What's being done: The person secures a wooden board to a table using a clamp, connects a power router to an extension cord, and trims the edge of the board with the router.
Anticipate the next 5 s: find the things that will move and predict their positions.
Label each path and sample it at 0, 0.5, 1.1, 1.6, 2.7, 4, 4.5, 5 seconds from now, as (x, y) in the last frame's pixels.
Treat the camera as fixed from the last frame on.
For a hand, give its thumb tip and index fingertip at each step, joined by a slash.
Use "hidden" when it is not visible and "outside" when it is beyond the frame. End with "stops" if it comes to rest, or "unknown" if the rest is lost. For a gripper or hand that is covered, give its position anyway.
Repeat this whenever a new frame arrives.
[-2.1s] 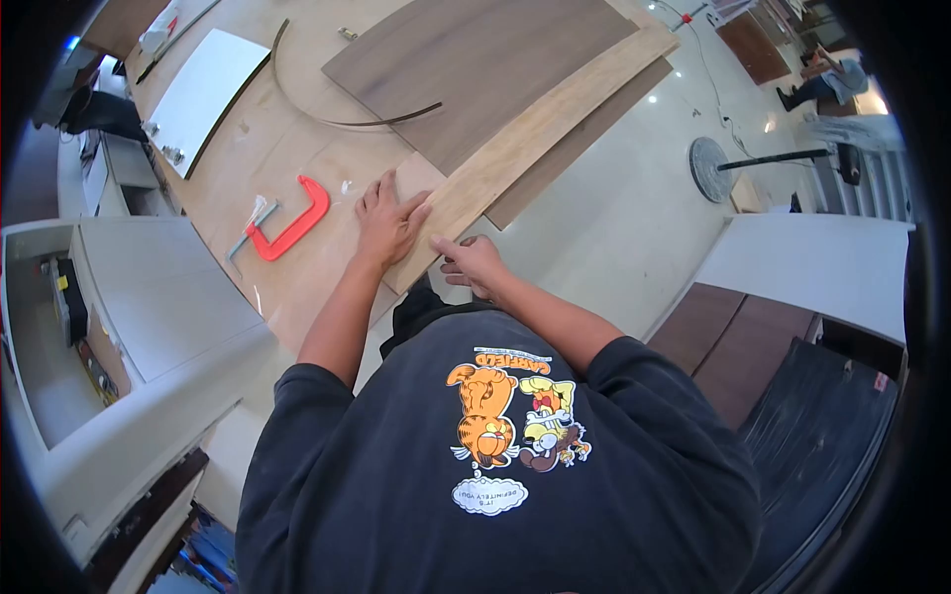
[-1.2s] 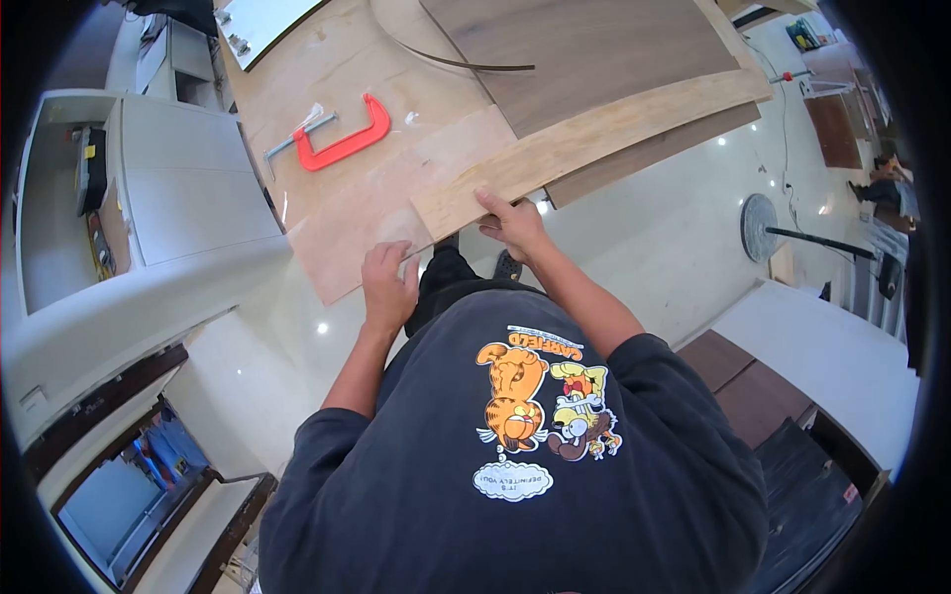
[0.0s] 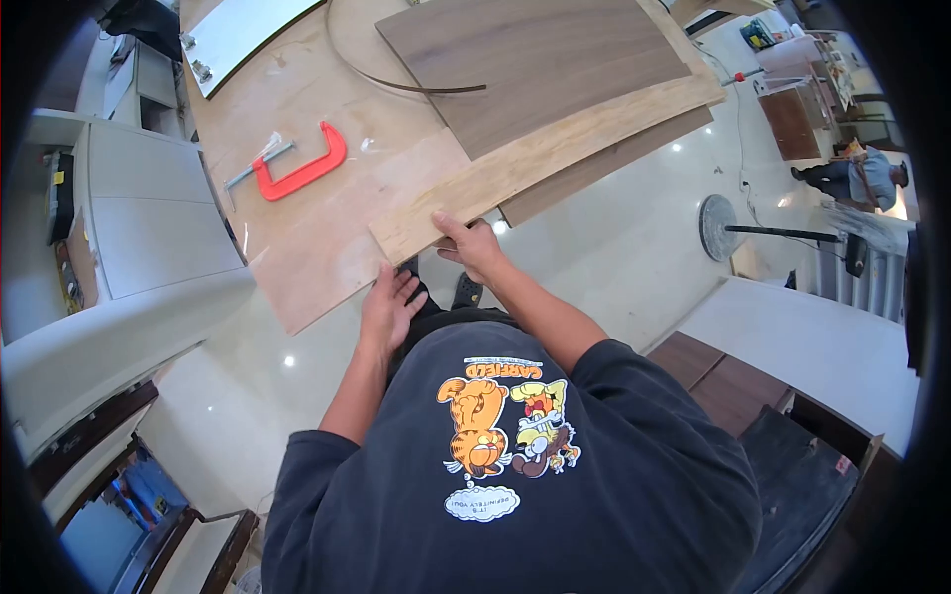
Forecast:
red C-clamp: (303, 175) (303, 175) (303, 175) (309, 174) (401, 274) (404, 285) (398, 283) (412, 288)
left hand: (381, 262)/(404, 268) (387, 249)/(405, 252) (369, 257)/(375, 267) (271, 167)/(255, 180) (401, 274)/(377, 255) (333, 263)/(351, 234) (359, 246)/(346, 231) (401, 296)/(420, 255)
right hand: (436, 214)/(441, 216) (438, 215)/(444, 214) (423, 225)/(431, 216) (422, 228)/(433, 215) (420, 228)/(427, 220) (408, 237)/(411, 228) stops

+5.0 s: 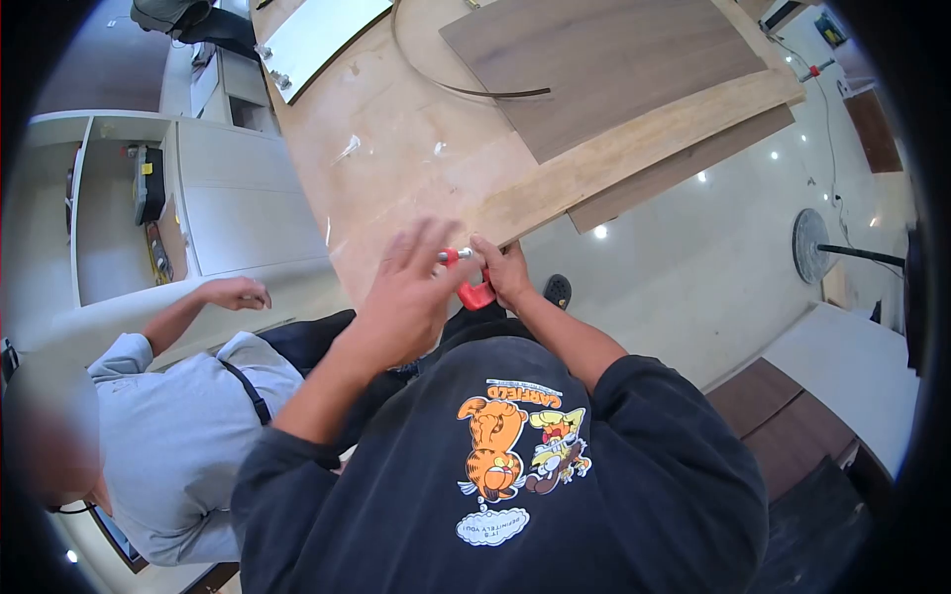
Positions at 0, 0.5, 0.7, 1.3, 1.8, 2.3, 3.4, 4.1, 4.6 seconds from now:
red C-clamp: (470, 288) (463, 285) (464, 285) (465, 287) (454, 283) (449, 279) (433, 271) (425, 273) (434, 282)
left hand: (444, 296)/(464, 258) (422, 282)/(423, 246) (406, 274)/(427, 250) (437, 244)/(428, 250) (429, 245)/(422, 259) (432, 258)/(415, 260) (428, 293)/(443, 276) (463, 295)/(455, 298) (465, 289)/(467, 287)
right hand: (476, 239)/(482, 227) (475, 240)/(480, 231) (476, 238)/(483, 232) (476, 238)/(482, 230) (476, 238)/(479, 229) (478, 236)/(485, 230) (478, 239)/(484, 243) (423, 274)/(423, 240) (444, 280)/(455, 259)

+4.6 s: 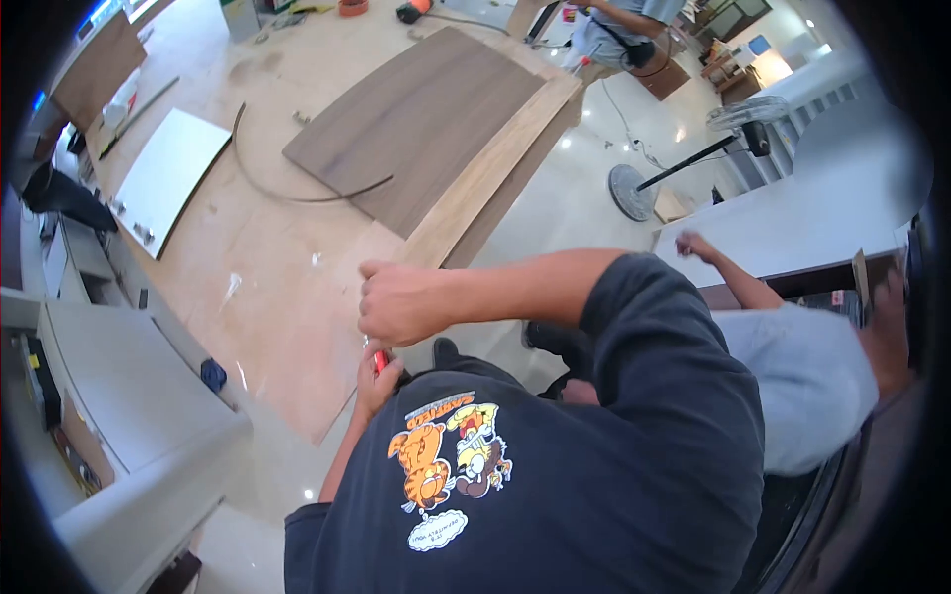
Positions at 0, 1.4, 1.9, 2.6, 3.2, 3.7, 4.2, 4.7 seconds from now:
red C-clamp: (380, 359) (380, 364) (378, 363) (363, 330) (380, 350) (380, 351) (378, 360) (378, 351)
left hand: (396, 363)/(396, 361) (407, 361)/(393, 332) (395, 356)/(389, 360) (405, 361)/(397, 343) (389, 346)/(378, 339) (385, 343)/(376, 342) (383, 346)/(366, 337) (387, 344)/(377, 341)
right hand: (397, 346)/(396, 326) (364, 355)/(356, 364) (355, 348)/(354, 361) (349, 325)/(346, 323) (514, 340)/(514, 327) (490, 294)/(482, 283) (381, 384)/(363, 367) (374, 340)/(359, 318)

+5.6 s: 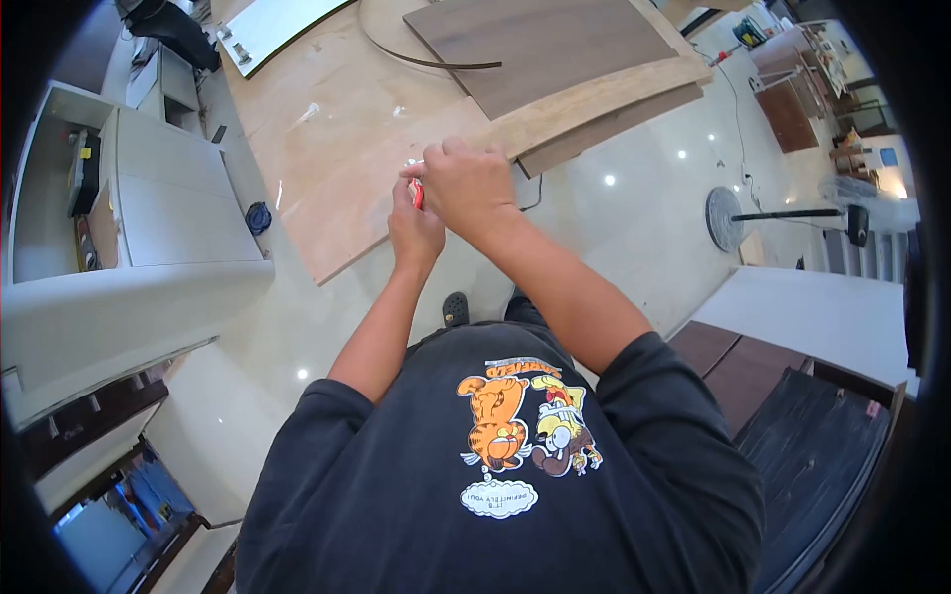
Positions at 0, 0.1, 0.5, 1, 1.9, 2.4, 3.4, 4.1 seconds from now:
red C-clamp: (418, 193) (417, 196) (418, 199) (416, 197) (420, 206) (415, 219) (426, 205) (412, 210)
left hand: (431, 191)/(412, 171) (432, 190)/(411, 171) (434, 201)/(422, 179) (430, 200)/(411, 171) (425, 226)/(415, 215) (421, 227)/(405, 230) (426, 210)/(420, 209) (425, 204)/(415, 188)
right hand: (423, 169)/(441, 171) (420, 173)/(441, 173) (408, 176)/(431, 171) (412, 175)/(435, 174) (605, 296)/(616, 292) (659, 285)/(657, 290) (410, 159)/(401, 165) (379, 168)/(387, 171)

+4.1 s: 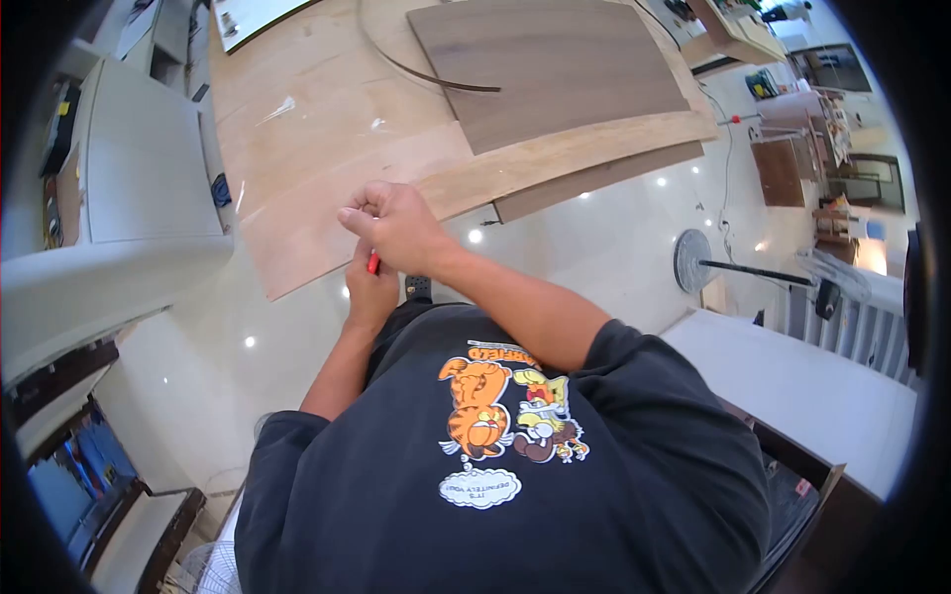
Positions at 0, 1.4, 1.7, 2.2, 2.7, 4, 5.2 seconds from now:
red C-clamp: (373, 261) (392, 260) stops
left hand: (388, 248)/(381, 228) (631, 132)/(623, 116) (631, 132)/(625, 114) (628, 127)/(622, 106) (650, 172)/(636, 160) (736, 156)/(725, 152) (745, 123)/(737, 124)
right hand: (343, 219)/(352, 218) (677, 293)/(672, 298) (711, 243)/(707, 250) (704, 187)/(701, 193) (742, 157)/(738, 159) (772, 124)/(769, 117) (758, 113)/(754, 110)

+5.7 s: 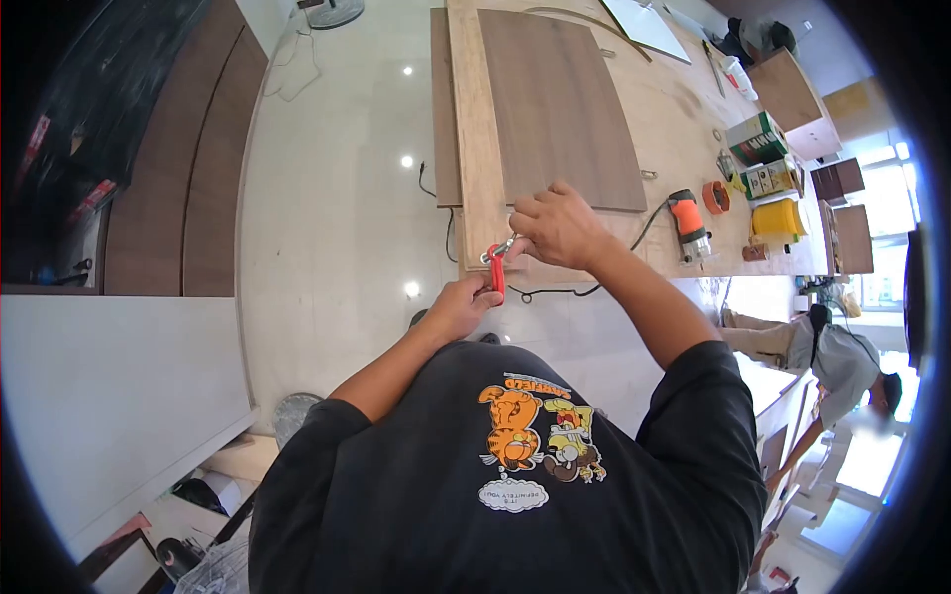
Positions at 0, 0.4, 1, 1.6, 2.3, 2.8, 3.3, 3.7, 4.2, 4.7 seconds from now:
orange and black power router: (688, 221) (688, 221) (688, 221) (688, 221) (688, 221) (688, 212) (729, 276) (702, 399) (691, 497) outside
left hand: (499, 296)/(495, 290) (498, 296)/(496, 292) (499, 297)/(494, 293) (494, 295)/(486, 297) (422, 356)/(410, 361) (470, 378)/(462, 379) (374, 353)/(370, 357) (415, 348)/(410, 337) (556, 485)/(573, 468) (418, 343)/(414, 339)
right hand: (515, 251)/(530, 230) (505, 251)/(532, 244) (503, 249)/(529, 269) (505, 252)/(528, 267) (693, 244)/(712, 233) (683, 229)/(696, 218) (712, 288)/(725, 270) (682, 419)/(714, 364) (679, 497)/(701, 481) outside

